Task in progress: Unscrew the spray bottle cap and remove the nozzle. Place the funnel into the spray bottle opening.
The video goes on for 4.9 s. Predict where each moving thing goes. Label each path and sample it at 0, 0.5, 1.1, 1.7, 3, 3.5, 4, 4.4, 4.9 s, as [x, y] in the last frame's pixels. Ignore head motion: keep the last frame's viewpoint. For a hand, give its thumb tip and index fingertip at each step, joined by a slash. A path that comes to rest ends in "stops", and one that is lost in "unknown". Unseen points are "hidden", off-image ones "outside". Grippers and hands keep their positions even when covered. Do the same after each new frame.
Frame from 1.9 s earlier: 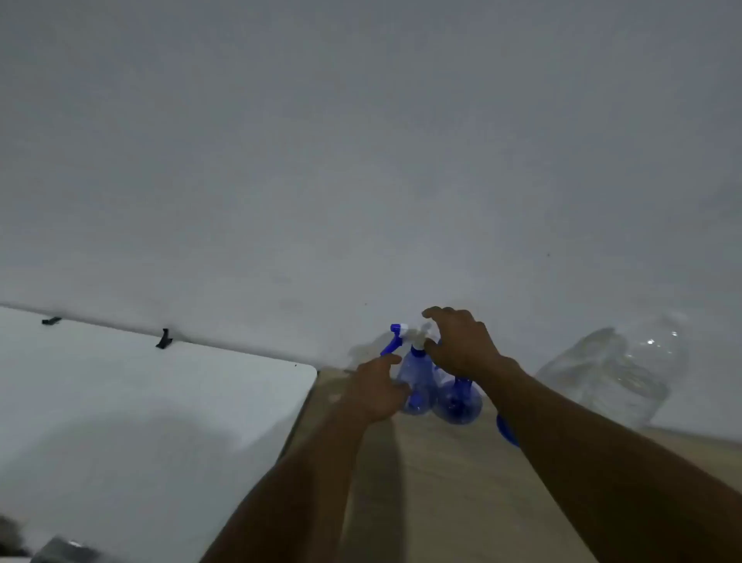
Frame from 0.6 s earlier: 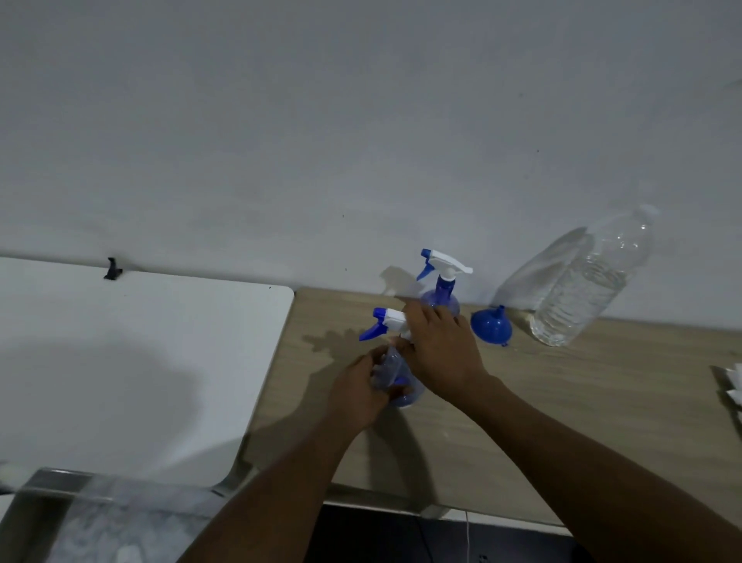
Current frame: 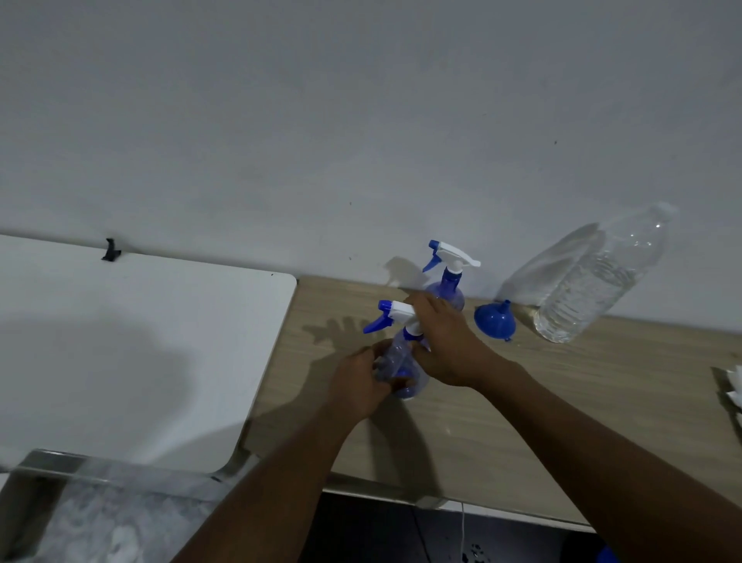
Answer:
tapered light blue spray bottle: [401, 367] [403, 368] [408, 370] [409, 371] [414, 370] [413, 374] [414, 375] [418, 374] [421, 372]
white spray nozzle with dark blue trigger: [400, 312] [404, 311] [407, 312] [409, 311] [486, 241] [468, 363] [459, 374] [465, 376] [465, 376]
left hand: [411, 374]/[390, 345] [415, 378]/[392, 348] [415, 385]/[394, 348] [416, 389]/[395, 354] [423, 397]/[407, 360] [418, 400]/[404, 365] [417, 401]/[404, 369] [421, 402]/[408, 366] [428, 401]/[408, 365]
right hand: [406, 344]/[403, 313] [400, 336]/[409, 309] [401, 340]/[409, 302] [404, 348]/[407, 301] [498, 217]/[481, 233] [471, 343]/[470, 361] [460, 365]/[465, 370] [487, 354]/[498, 337] [483, 343]/[492, 315]

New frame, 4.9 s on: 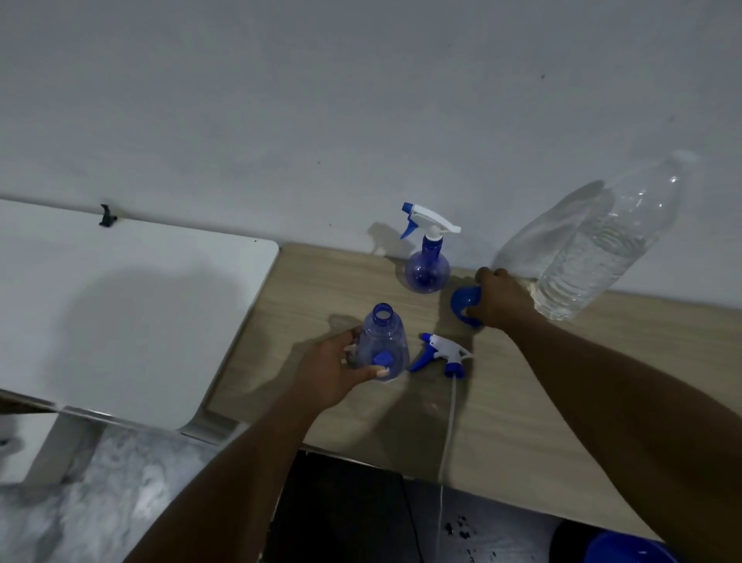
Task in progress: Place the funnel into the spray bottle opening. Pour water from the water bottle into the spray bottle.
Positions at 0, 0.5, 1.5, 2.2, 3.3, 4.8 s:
blue funnel: [467, 305] [453, 296] [381, 302] stops
large clear plastic water bottle: [609, 240] [609, 240] [609, 240] [609, 240] [586, 353] [587, 362]
white bottle cap: [685, 158] [685, 158] [685, 158] [685, 158] [718, 287] [626, 436]
left hand: [388, 376]/[374, 338] [388, 376]/[376, 339] [386, 376]/[370, 347] [451, 409]/[434, 411] [674, 398]/[583, 315] [644, 430]/[581, 329]
right hand: [467, 317]/[480, 287] [439, 299]/[463, 277] [369, 347]/[415, 285] [574, 318]/[596, 299] [673, 279]/[705, 270] [617, 445]/[614, 425]

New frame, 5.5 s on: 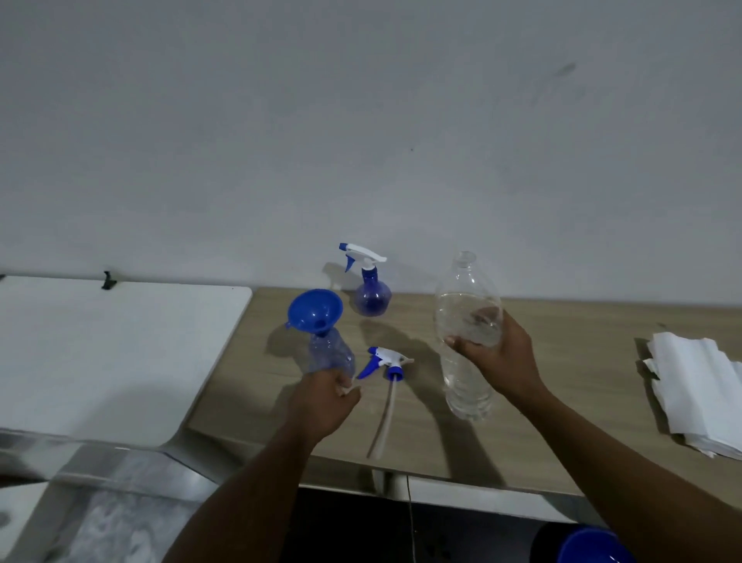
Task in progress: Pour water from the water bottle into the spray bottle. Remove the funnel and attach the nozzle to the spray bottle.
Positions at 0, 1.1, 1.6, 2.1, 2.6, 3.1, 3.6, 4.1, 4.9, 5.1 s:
tapered light blue spray bottle: [332, 358] [329, 361] [330, 360] [331, 360] [331, 360] [330, 360] [330, 362] [327, 362] [318, 367] [313, 364]
blue funnel: [315, 312] [315, 312] [315, 312] [315, 312] [315, 312] [315, 312] [315, 312] [315, 312] [297, 315] [294, 301]
large clear plastic water bottle: [468, 338] [429, 351] [425, 352] [427, 346] [429, 342] [420, 346] [409, 338] [426, 336] [352, 326] [352, 326]
left hand: [360, 390]/[349, 390] [335, 368]/[325, 339] [335, 366]/[325, 339] [335, 366]/[324, 341] [334, 366]/[325, 341] [335, 367]/[326, 341] [335, 369]/[330, 344] [335, 371]/[329, 346] [323, 372]/[315, 341] [315, 370]/[308, 342]
right hand: [447, 341]/[473, 313] [408, 356]/[410, 305] [406, 355]/[403, 307] [408, 350]/[404, 305] [409, 347]/[406, 300] [405, 348]/[405, 299] [401, 350]/[436, 315] [403, 350]/[461, 323] [287, 340]/[293, 291] [283, 330]/[290, 280]

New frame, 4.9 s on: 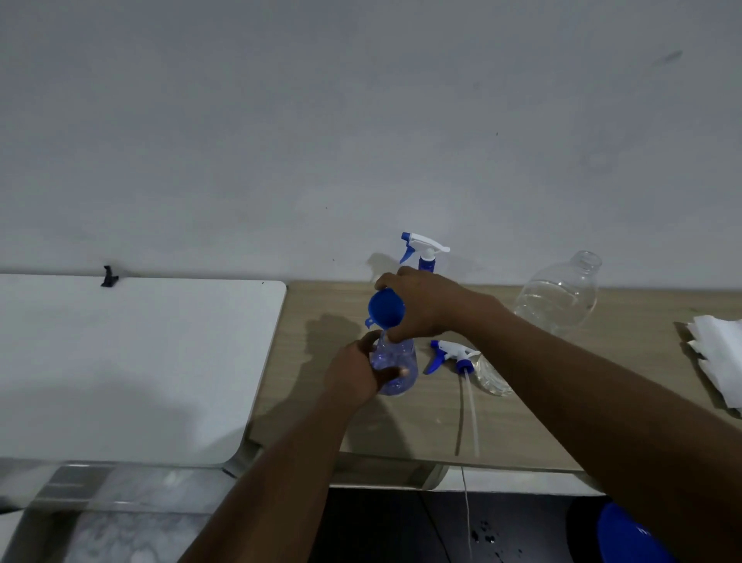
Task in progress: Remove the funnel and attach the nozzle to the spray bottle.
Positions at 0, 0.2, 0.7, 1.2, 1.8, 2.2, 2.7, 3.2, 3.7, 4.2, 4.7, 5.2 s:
tapered light blue spray bottle: [394, 363] [387, 360] [379, 355] stops
white spray nozzle with dark blue trigger: [453, 353] [453, 353] [453, 353] [453, 353] [443, 354] [437, 311] [391, 205] [379, 203] [364, 286] [359, 297] [362, 291] [364, 293]
blue funnel: [388, 309] [391, 294] [421, 351] [406, 400] stops
left hand: [408, 369]/[387, 336] [399, 367]/[379, 337] [391, 367]/[373, 332] [384, 365]/[367, 331] [385, 365]/[368, 332] [388, 365]/[369, 331] [388, 360]/[371, 330] [390, 362]/[372, 332] [391, 359]/[368, 329] [386, 359]/[366, 331] stops
right hand: [385, 337]/[378, 283] [384, 326]/[377, 271] [410, 367]/[434, 347] [419, 368]/[434, 361] [434, 350]/[443, 335] [431, 300]/[432, 304] [384, 180]/[380, 181] [374, 183]/[367, 175] [361, 277]/[355, 273] [372, 323]/[357, 294] [363, 315]/[364, 285] [368, 316]/[370, 293]

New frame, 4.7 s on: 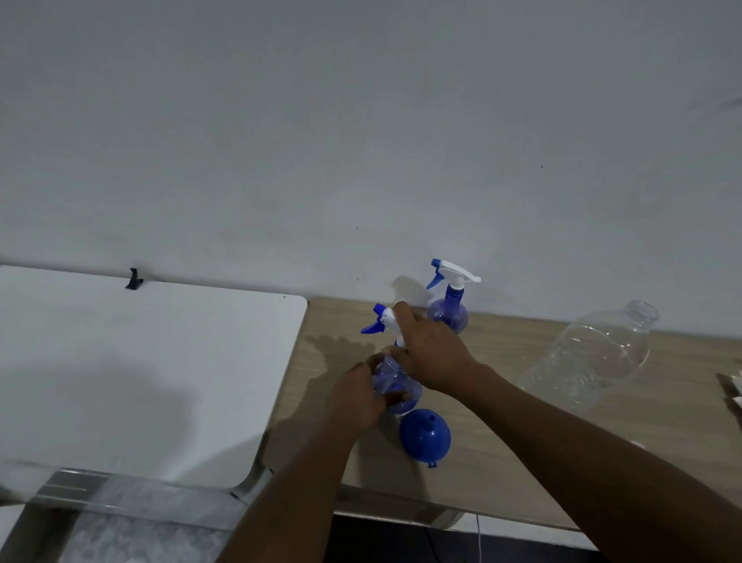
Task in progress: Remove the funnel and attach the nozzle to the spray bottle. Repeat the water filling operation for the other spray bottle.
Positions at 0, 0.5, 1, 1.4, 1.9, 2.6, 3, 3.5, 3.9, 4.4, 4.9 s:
tapered light blue spray bottle: [397, 383] [396, 384] [398, 384] [415, 358] [504, 430] [528, 462] [529, 462] [431, 356] [383, 301] stops
white spray nozzle with dark blue trigger: [390, 319] [391, 321] [395, 322] [408, 291] [441, 330] [443, 372] [442, 372] [412, 271] [388, 252] stops
left hand: [403, 392]/[388, 368] [408, 395]/[387, 364] [409, 396]/[391, 371] [419, 367]/[409, 347] [398, 402]/[381, 377] [340, 401]/[322, 374] [343, 397]/[327, 371] [341, 356]/[327, 331] [354, 330]/[342, 304] [371, 322]/[369, 311] [406, 353]/[394, 323]
right hand: [388, 344]/[391, 313] [393, 346]/[397, 322] [397, 350]/[400, 324] [397, 314]/[413, 300] [424, 337]/[422, 351] [429, 384]/[438, 396] [426, 385]/[441, 395] [409, 275]/[424, 288] [394, 259]/[400, 257] [382, 249]/[394, 250] [446, 300]/[452, 289]

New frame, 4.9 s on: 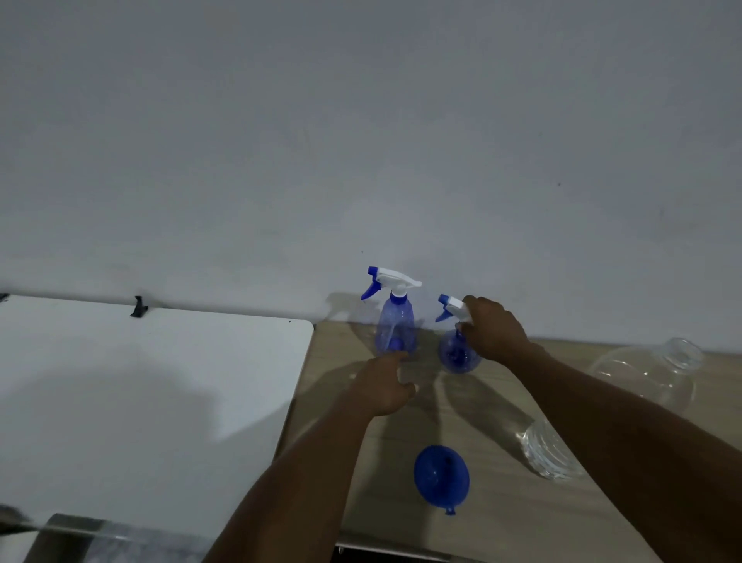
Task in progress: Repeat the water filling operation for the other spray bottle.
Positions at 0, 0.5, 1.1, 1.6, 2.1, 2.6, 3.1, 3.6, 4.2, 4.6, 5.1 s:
round dark blue spray bottle: [459, 351] [428, 421] [415, 423] [418, 426] [419, 424] [420, 425] [421, 422] [422, 425] stops
white spray nozzle with light blue trigger: [456, 308] [420, 374] [414, 385] [413, 387] [414, 387] [414, 386] [416, 385] [418, 386] [453, 330] [486, 331] [474, 416]
left hand: [417, 386]/[403, 351] [430, 436]/[426, 406] [420, 434]/[413, 414] [417, 434]/[411, 410] [418, 428]/[412, 409] [419, 433]/[412, 410] [421, 432]/[411, 405] [414, 434]/[409, 406] [435, 441]/[417, 405] [440, 444]/[419, 408] [436, 442]/[414, 404]
right hand: [459, 325]/[464, 313] [427, 386]/[428, 371] [416, 401]/[426, 384] [416, 401]/[423, 380] [416, 414]/[419, 375] [418, 401]/[421, 374] [420, 415]/[420, 371] [425, 406]/[417, 377] [456, 317]/[443, 323] [486, 300]/[488, 316] [475, 400]/[475, 404]

